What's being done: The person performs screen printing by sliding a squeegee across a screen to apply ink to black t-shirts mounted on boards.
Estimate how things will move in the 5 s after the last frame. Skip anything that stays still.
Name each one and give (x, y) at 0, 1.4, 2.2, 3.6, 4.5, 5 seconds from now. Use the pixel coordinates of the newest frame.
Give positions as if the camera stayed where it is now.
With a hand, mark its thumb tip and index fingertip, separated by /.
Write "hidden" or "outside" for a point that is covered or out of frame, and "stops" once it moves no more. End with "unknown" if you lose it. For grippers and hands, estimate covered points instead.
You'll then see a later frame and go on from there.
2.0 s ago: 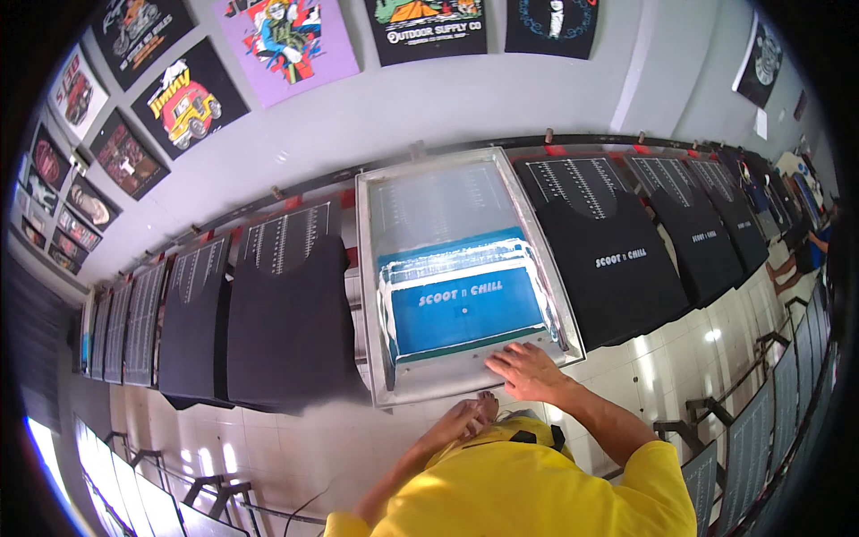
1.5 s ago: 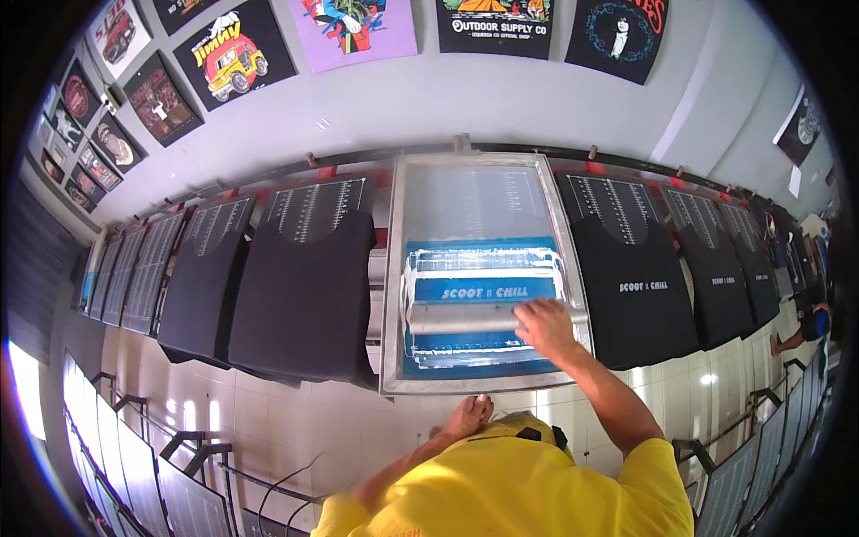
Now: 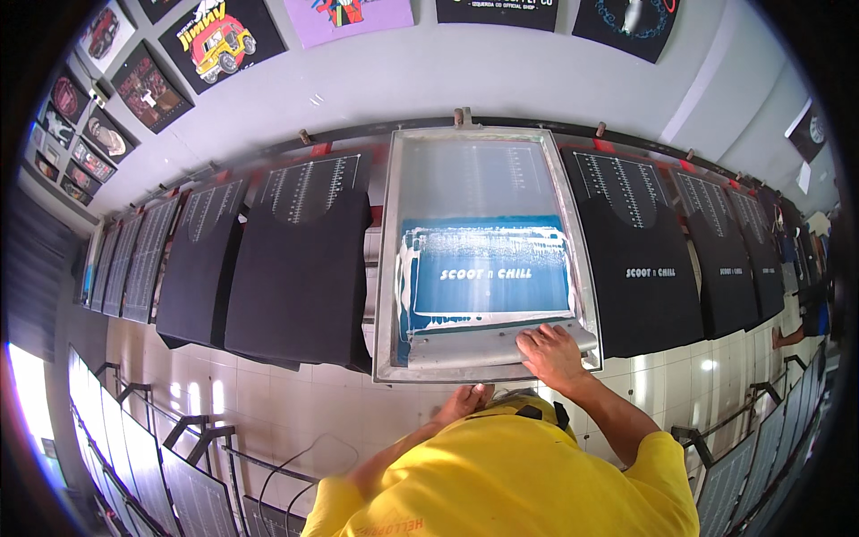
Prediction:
metal squeegee with green blade: (494, 346) (490, 353) (490, 354) (488, 355) (487, 292) (484, 292)
left hand: (484, 382)/(475, 405) (481, 386)/(483, 389) (365, 334)/(363, 329) (418, 371)/(430, 350) (414, 301)/(424, 288) (408, 301)/(419, 288)
right hand: (524, 359)/(523, 341) (504, 387)/(511, 355) (589, 323)/(591, 313) (563, 369)/(556, 335) (557, 295)/(556, 288) (553, 301)/(554, 286)

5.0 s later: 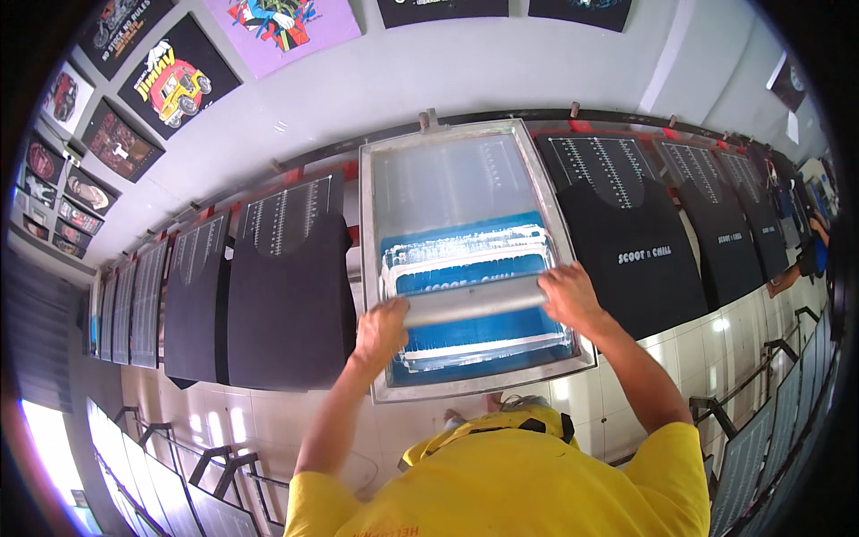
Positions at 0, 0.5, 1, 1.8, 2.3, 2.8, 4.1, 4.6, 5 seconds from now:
metal squeegee with green blade: (472, 302) (474, 338) (463, 270) (476, 327) (467, 273) (480, 359) (469, 343) (478, 345) (480, 342)
left hand: (396, 323)/(405, 308) (402, 351)/(410, 337) (391, 290)/(399, 275) (402, 347)/(411, 330) (393, 301)/(401, 285) (402, 374)/(412, 357) (402, 360)/(408, 347) (476, 412)/(475, 415) (490, 392)/(506, 395)
right hand: (545, 302)/(544, 287) (553, 328)/(549, 321) (536, 275)/(538, 265) (553, 317)/(550, 311) (538, 277)/(539, 266) (556, 348)/(553, 341) (523, 342)/(528, 325) (503, 355)/(500, 332) (510, 352)/(508, 335)

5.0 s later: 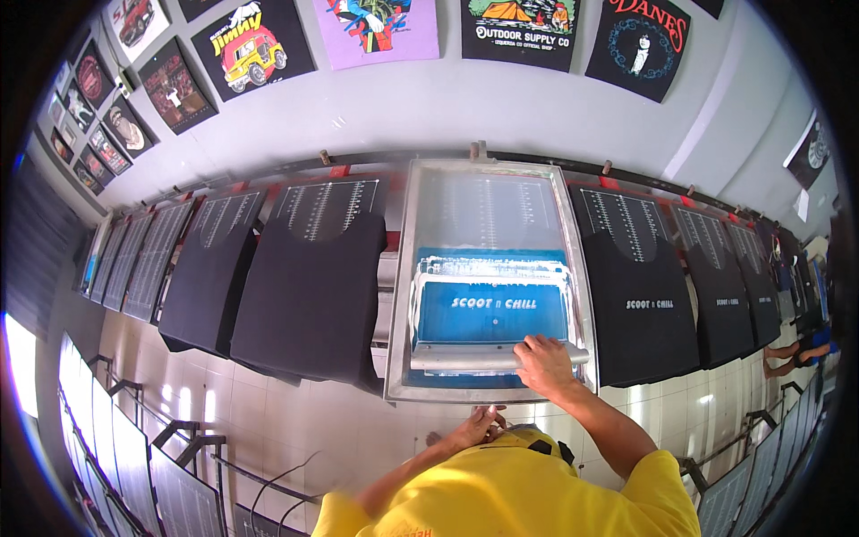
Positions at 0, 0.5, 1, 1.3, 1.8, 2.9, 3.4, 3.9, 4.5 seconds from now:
metal squeegee with green blade: (494, 357) (493, 285) (495, 268) (496, 312) (495, 374) stops
left hand: (493, 407)/(505, 415) (491, 404)/(485, 429) (493, 406)/(488, 426) (493, 404)/(487, 425) (489, 405)/(482, 427) (376, 357)/(375, 349) (378, 362)/(375, 355) (423, 412)/(434, 387) (422, 386)/(434, 370)
right hand: (520, 370)/(521, 354) (520, 301)/(523, 285) (517, 277)/(519, 267) (520, 323)/(522, 309) (522, 384)/(522, 373) (591, 350)/(592, 343) (591, 351)/(590, 346) (559, 411)/(562, 378) (565, 388)/(567, 377)

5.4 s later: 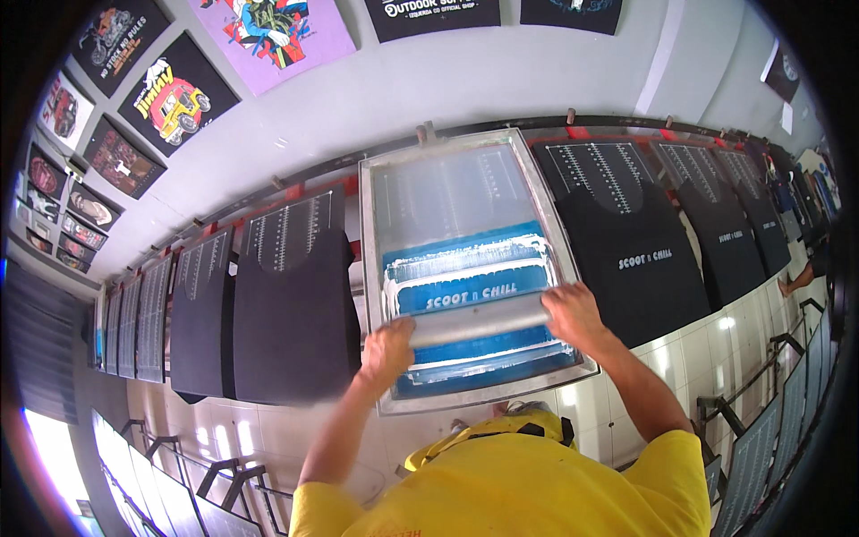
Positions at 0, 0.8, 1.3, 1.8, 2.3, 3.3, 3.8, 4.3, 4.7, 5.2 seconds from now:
metal squeegee with green blade: (478, 321) (470, 289) (487, 363) (485, 377) (492, 368) (491, 374) (501, 370) (495, 371) (488, 370) (484, 366)
left hand: (402, 343)/(411, 327) (398, 309)/(406, 294) (413, 384)/(422, 369) (425, 413)/(425, 385) (381, 374)/(374, 358) (377, 364)/(382, 363) (384, 365)/(385, 365) (374, 370)/(377, 370) (366, 366)/(367, 371) (367, 365)/(367, 366)
right hand: (552, 315)/(550, 306) (540, 283)/(538, 272) (562, 359)/(560, 349) (539, 396)/(552, 362) (593, 320)/(597, 308) (591, 308)/(589, 311) (599, 304)/(597, 308) (592, 308)/(590, 309) (585, 309)/(581, 313) (584, 307)/(579, 312)

